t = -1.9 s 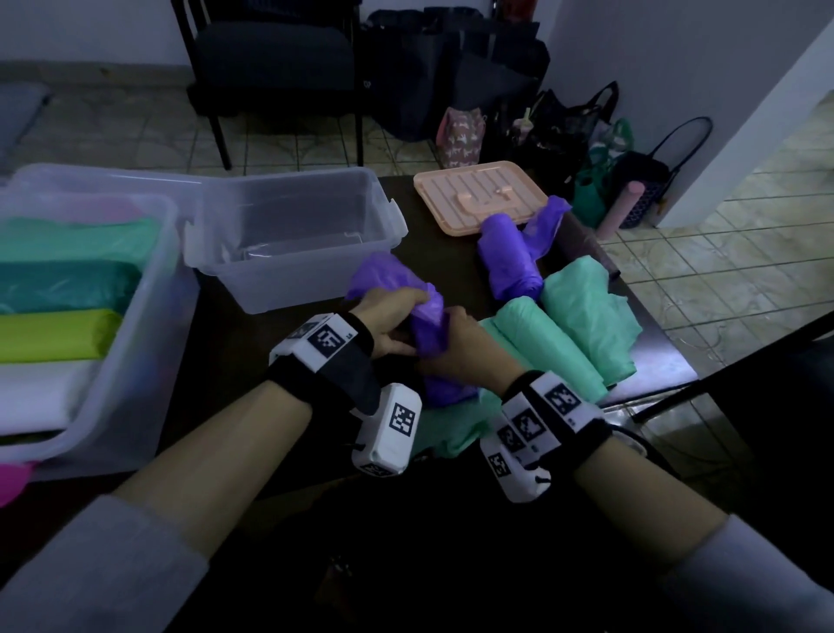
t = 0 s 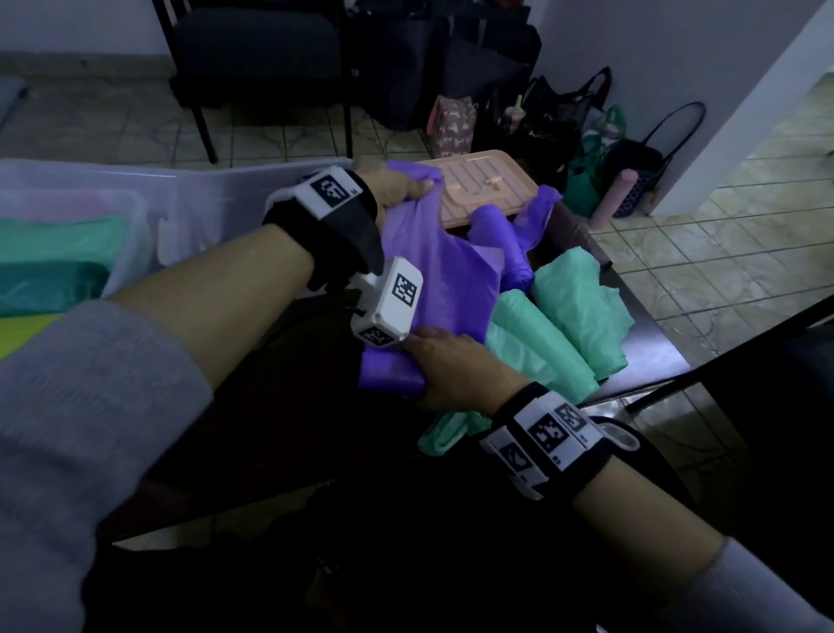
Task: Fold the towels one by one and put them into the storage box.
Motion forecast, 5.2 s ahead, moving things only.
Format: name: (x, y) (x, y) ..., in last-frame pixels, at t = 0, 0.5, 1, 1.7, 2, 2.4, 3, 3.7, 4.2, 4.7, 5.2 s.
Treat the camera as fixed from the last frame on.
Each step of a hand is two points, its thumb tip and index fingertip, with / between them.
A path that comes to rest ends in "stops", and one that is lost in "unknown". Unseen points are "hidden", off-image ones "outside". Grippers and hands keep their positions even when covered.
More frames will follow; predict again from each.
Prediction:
purple rolled towel: (414, 350) (407, 355) (386, 369) (393, 357) (403, 362) (389, 360) (397, 367) (385, 365) (367, 397) (373, 377) (357, 366)
left hand: (447, 189)/(413, 192) (433, 272)/(424, 251) (408, 330)/(421, 305) (395, 308)/(411, 293) (376, 364)/(394, 328) (369, 371)/(389, 336) (382, 364)/(387, 334) (373, 379)/(391, 340) (360, 395)/(366, 376) (352, 396)/(353, 350) (340, 373)/(350, 335)
right hand: (409, 398)/(399, 350) (404, 403)/(396, 353) (387, 408)/(384, 353) (384, 382)/(403, 357) (391, 354)/(403, 335) (392, 390)/(405, 338) (395, 356)/(419, 366) (387, 388)/(402, 345) (382, 409)/(373, 367) (364, 353)/(373, 347) (369, 391)/(359, 342)

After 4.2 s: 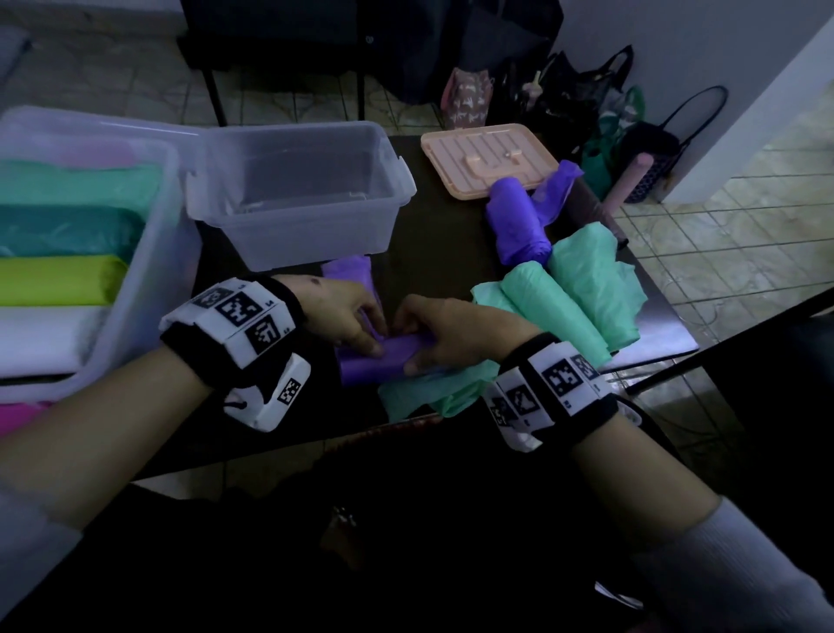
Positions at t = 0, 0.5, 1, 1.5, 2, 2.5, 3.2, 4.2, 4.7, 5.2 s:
purple rolled towel: (388, 356) (395, 338) (380, 327) (367, 317) (358, 311) (351, 306) (270, 171) (304, 247) stops
small clear plastic storage box: (300, 193) (300, 193) (300, 193) (300, 193) (300, 193) (300, 193) (306, 192) (316, 200) (308, 192) (302, 202)
left hand: (382, 353)/(386, 337) (374, 354)/(375, 312) (362, 332)/(371, 297) (348, 330)/(354, 301) (343, 315)/(346, 287) (247, 213)/(247, 243) (226, 252)/(235, 232) (229, 268)/(247, 253) (227, 224)/(241, 227) (222, 199)/(225, 223)
right hand: (403, 367)/(394, 329) (385, 315)/(393, 310) (390, 352)/(380, 304) (360, 341)/(371, 311) (339, 337)/(350, 310) (328, 313)/(338, 298) (261, 187)/(267, 157) (280, 203)/(280, 191) (403, 203)/(406, 191) (403, 190)/(386, 202)

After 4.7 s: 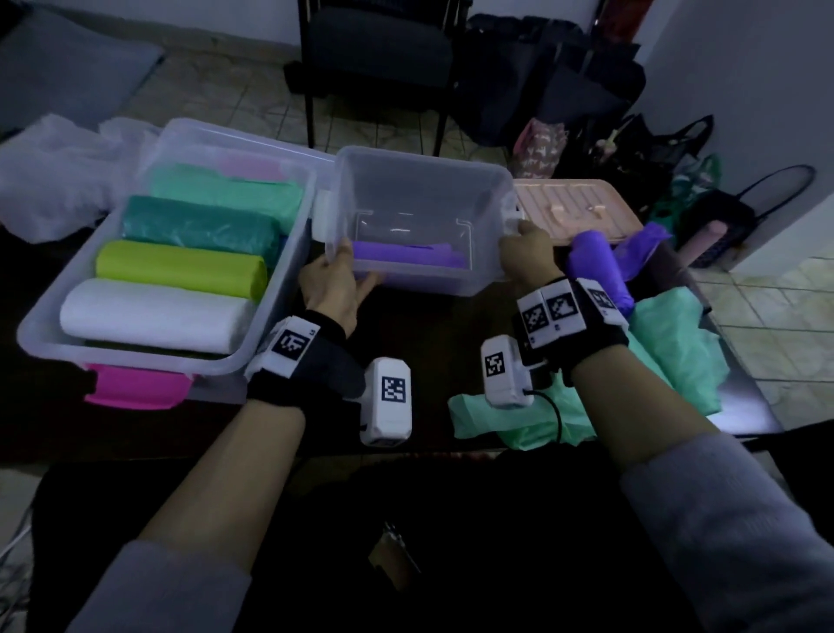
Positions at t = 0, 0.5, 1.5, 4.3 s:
mint green rolled towel: (639, 365) (639, 365) (602, 373) (546, 399)
left hand: (348, 241)/(354, 245) (348, 219)/(339, 239) (520, 331)/(518, 320) (575, 271)/(544, 268)
right hand: (501, 243)/(502, 232) (504, 232)/(488, 241) (585, 348)/(612, 318) (559, 432)/(544, 376)

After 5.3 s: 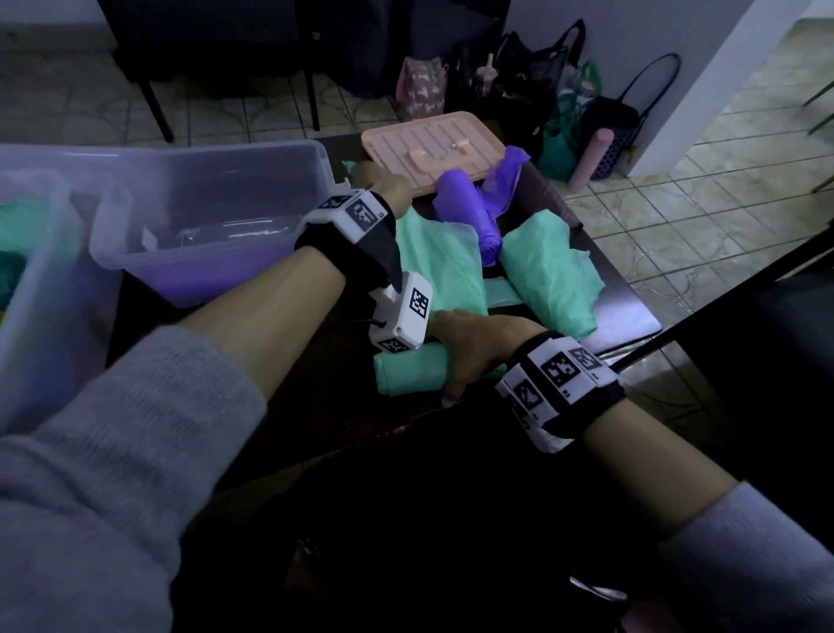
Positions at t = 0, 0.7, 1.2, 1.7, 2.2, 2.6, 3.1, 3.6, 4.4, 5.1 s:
mint green rolled towel: (427, 368) (416, 368) (417, 366) (417, 349) stops
left hand: (398, 180)/(385, 177) (428, 317)/(410, 264) (422, 316)/(412, 260) (417, 336)/(420, 316) (405, 381)/(420, 336) (401, 360)/(414, 333) (405, 373)/(416, 328) (408, 363)/(411, 344) (407, 250)/(417, 246) (434, 249)/(400, 241)
right hand: (438, 410)/(408, 343) (425, 395)/(404, 347) (418, 399)/(404, 338) (415, 353)/(412, 328) (416, 365)/(424, 317) (436, 377)/(423, 327) (421, 379)/(422, 328) (415, 356)/(412, 328) (423, 384)/(406, 329) (424, 383)/(407, 327)

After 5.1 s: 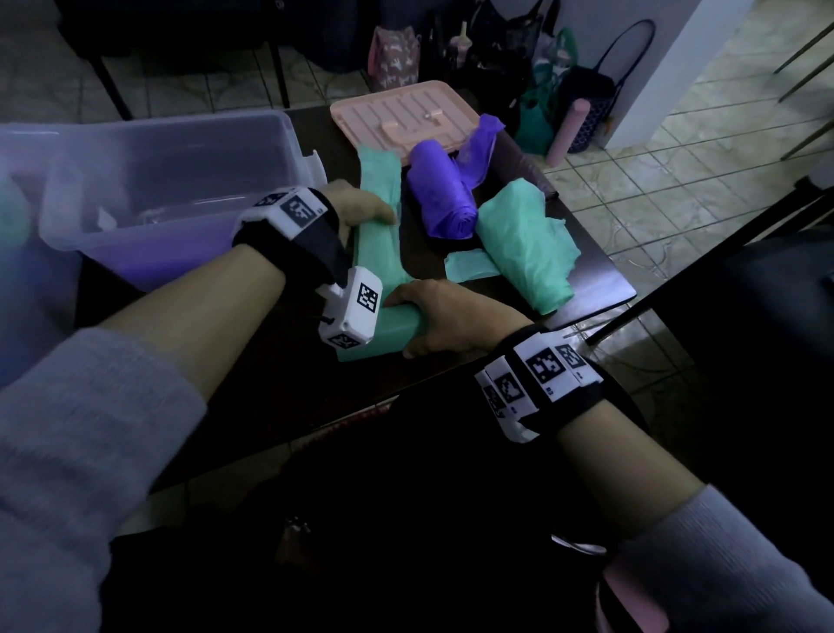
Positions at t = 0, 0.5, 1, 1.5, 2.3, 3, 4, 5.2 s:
mint green rolled towel: (397, 328) (393, 330) (391, 330) (391, 330) (390, 336) (393, 319) (389, 312) (371, 311)
left hand: (409, 222)/(375, 215) (373, 169)/(389, 173) (361, 172)/(357, 178) (393, 278)/(380, 242) (381, 267)/(385, 216) (369, 343)/(385, 295) (365, 346)/(372, 290) (347, 318)/(362, 284)
right hand: (404, 357)/(385, 303) (404, 358)/(385, 304) (405, 358)/(386, 307) (406, 358)/(383, 304) (399, 366)/(392, 317) (389, 316)/(393, 295) (383, 308)/(381, 287) (365, 336)/(367, 293)

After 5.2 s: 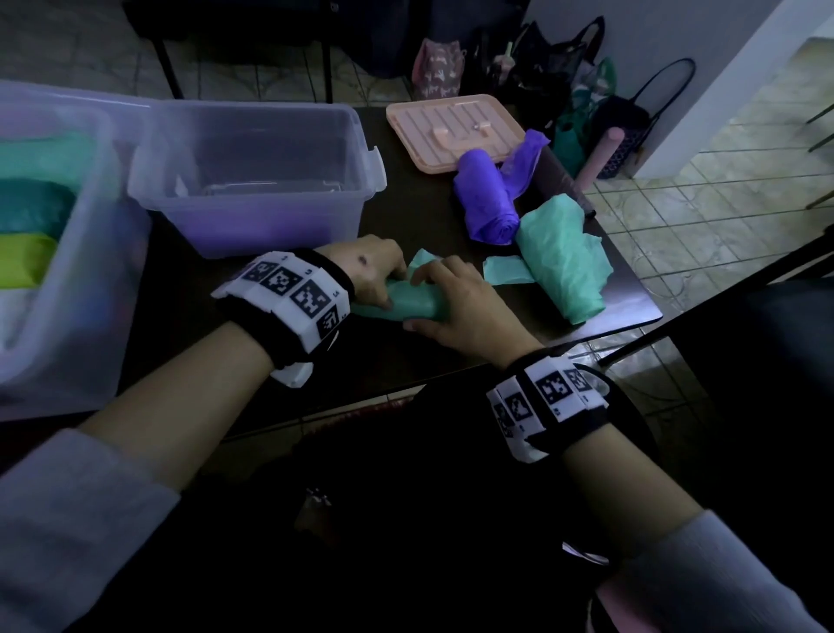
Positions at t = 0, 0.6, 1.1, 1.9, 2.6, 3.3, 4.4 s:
mint green rolled towel: (414, 300) (415, 297) (399, 300) (300, 177) (225, 189) (227, 190) (260, 195)
left hand: (393, 304)/(407, 275) (381, 308)/(408, 273) (381, 290)/(377, 250) (166, 220)/(187, 224) (166, 252)/(160, 232) (165, 233)/(191, 238) (204, 210)/(196, 230)
right hand: (408, 323)/(413, 283) (405, 332)/(433, 261) (391, 327)/(408, 287) (291, 210)/(315, 170) (233, 199)/(248, 166) (259, 182)/(241, 161) (407, 183)/(419, 161)

